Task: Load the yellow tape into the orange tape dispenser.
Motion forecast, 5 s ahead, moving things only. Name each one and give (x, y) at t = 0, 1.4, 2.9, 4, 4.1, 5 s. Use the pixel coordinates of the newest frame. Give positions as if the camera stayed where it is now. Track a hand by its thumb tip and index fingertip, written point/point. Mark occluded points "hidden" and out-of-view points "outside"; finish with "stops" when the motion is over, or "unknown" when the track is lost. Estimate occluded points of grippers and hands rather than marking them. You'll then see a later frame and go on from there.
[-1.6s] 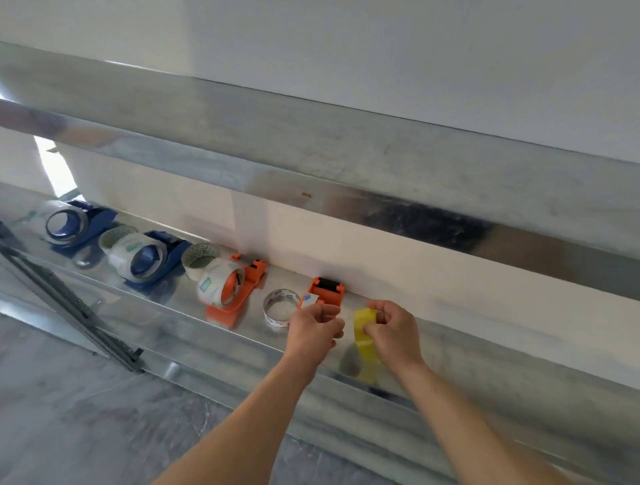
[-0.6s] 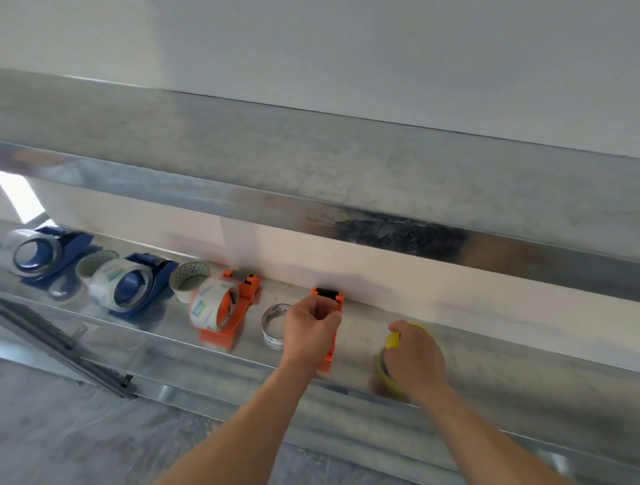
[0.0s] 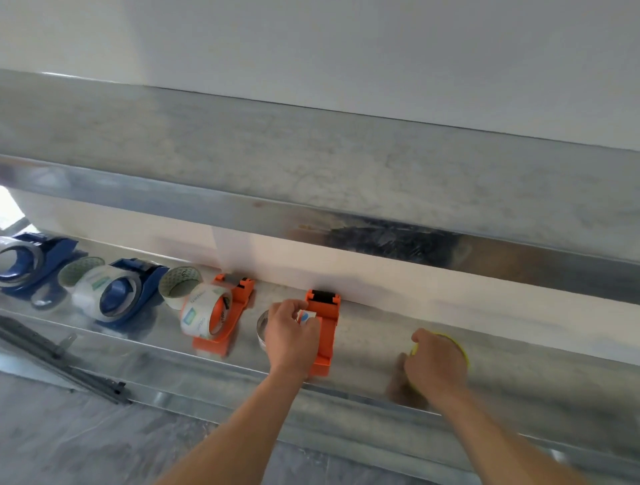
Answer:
yellow tape roll: (444, 355) (445, 366) (445, 366) (447, 361) (447, 362) (366, 313)
orange tape dispenser: (320, 333) (299, 320) (309, 327) (316, 330) (315, 331) (314, 324)
empty white tape core: (306, 319) (308, 314) (370, 347) (379, 350) stops
left hand: (309, 319)/(308, 304) (299, 309)/(300, 290) (299, 331)/(307, 314) (306, 334)/(311, 317) (306, 334)/(309, 316) (308, 327)/(318, 297)
right hand: (410, 351)/(415, 336) (294, 331)/(317, 300) (372, 362)/(379, 322) (425, 374)/(434, 362) (430, 374)/(434, 371) (388, 322)/(382, 322)

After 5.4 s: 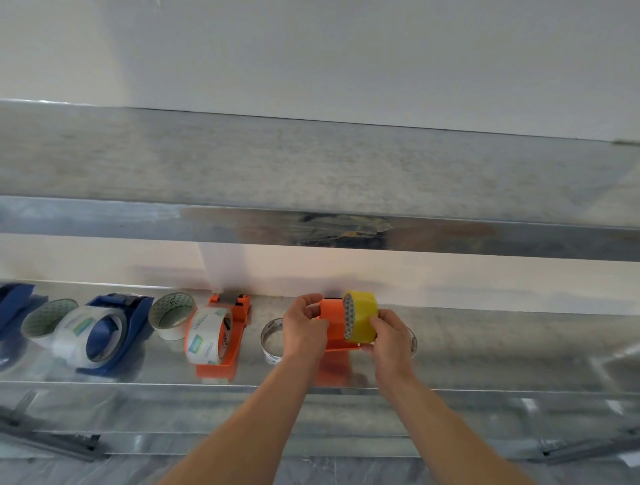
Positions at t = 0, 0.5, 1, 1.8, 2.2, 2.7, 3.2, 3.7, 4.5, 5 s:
yellow tape roll: (361, 317) (348, 324) (336, 322) (332, 334) (333, 335) (334, 335) (334, 335) (334, 336) (333, 340) (335, 348)
orange tape dispenser: (336, 327) (338, 330) (336, 327) (333, 335) (333, 336) (334, 336) (333, 335) (334, 335) (332, 339) (335, 344)
left hand: (320, 329)/(325, 300) (324, 336)/(329, 309) (319, 340)/(321, 312) (320, 361)/(321, 326) (325, 358)/(321, 326) (324, 359)/(322, 327) (324, 358)/(321, 326) (327, 356)/(328, 325) (343, 373)/(326, 321) (348, 377)/(325, 325)
right hand: (369, 321)/(364, 318) (361, 327)/(354, 326) (342, 328)/(333, 317) (333, 333)/(332, 332) (335, 324)/(338, 332) (335, 330)/(339, 337) (335, 329)/(340, 335) (349, 336)/(337, 329) (337, 336)/(339, 338) (330, 325)/(339, 326)

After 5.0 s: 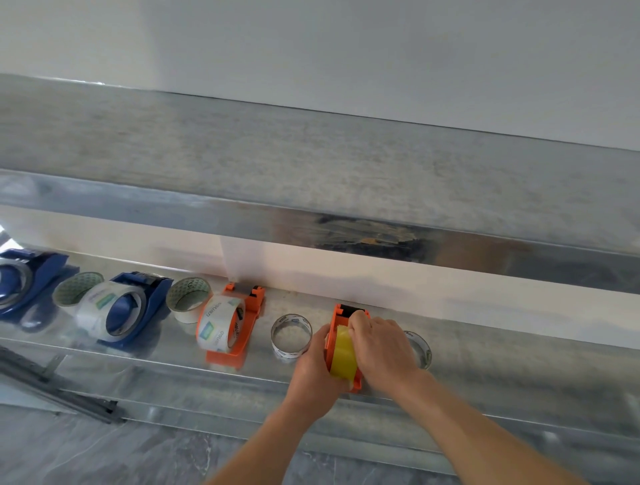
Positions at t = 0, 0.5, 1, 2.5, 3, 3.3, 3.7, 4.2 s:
left hand: (355, 384)/(336, 327) (366, 386)/(335, 325) (365, 382)/(341, 329) (359, 374)/(338, 357) (368, 362)/(339, 359) (338, 335)/(330, 362) (343, 344)/(332, 360) (346, 345)/(333, 362)
right hand: (341, 328)/(351, 330) (353, 312)/(360, 320) (373, 283)/(372, 291) (367, 292)/(369, 292) (374, 285)/(381, 290) (375, 302)/(377, 294) (377, 319)/(376, 309) (374, 317)/(374, 302)

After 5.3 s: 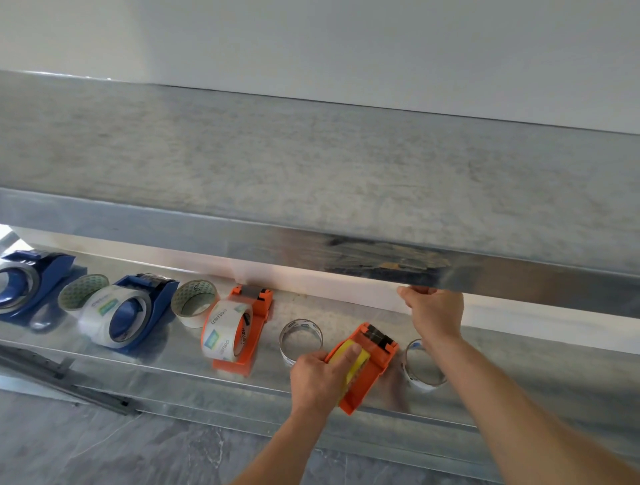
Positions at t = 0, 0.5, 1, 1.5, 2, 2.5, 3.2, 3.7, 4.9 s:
yellow tape roll: (350, 364) (348, 366) (356, 359) (350, 361) (343, 363) (343, 364) (337, 360) (344, 355) (361, 354)
orange tape dispenser: (362, 365) (362, 367) (374, 355) (365, 356) (357, 357) (360, 357) (356, 347) (359, 345) (366, 352)
left hand: (359, 343)/(340, 377) (352, 352)/(338, 375) (360, 346)/(340, 373) (354, 351)/(328, 374) (343, 351)/(326, 374) (342, 349)/(330, 370) (333, 345)/(318, 375) (340, 338)/(327, 366) (351, 355)/(356, 365)
right hand: (395, 284)/(402, 286) (420, 291)/(424, 294) (417, 296)/(424, 303) (419, 290)/(427, 291) (414, 291)/(421, 289) (412, 293)/(421, 287) (380, 331)/(375, 323) (362, 320)/(345, 327) (366, 335)/(361, 331)

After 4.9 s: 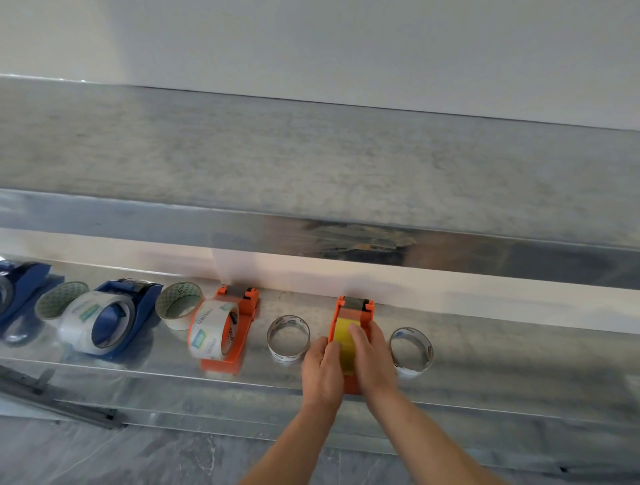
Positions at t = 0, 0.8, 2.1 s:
left hand: (337, 346)/(342, 356) (342, 341)/(346, 346) (338, 330)/(336, 336)
right hand: (350, 326)/(346, 322) (356, 324)/(349, 323) (362, 322)/(363, 331)

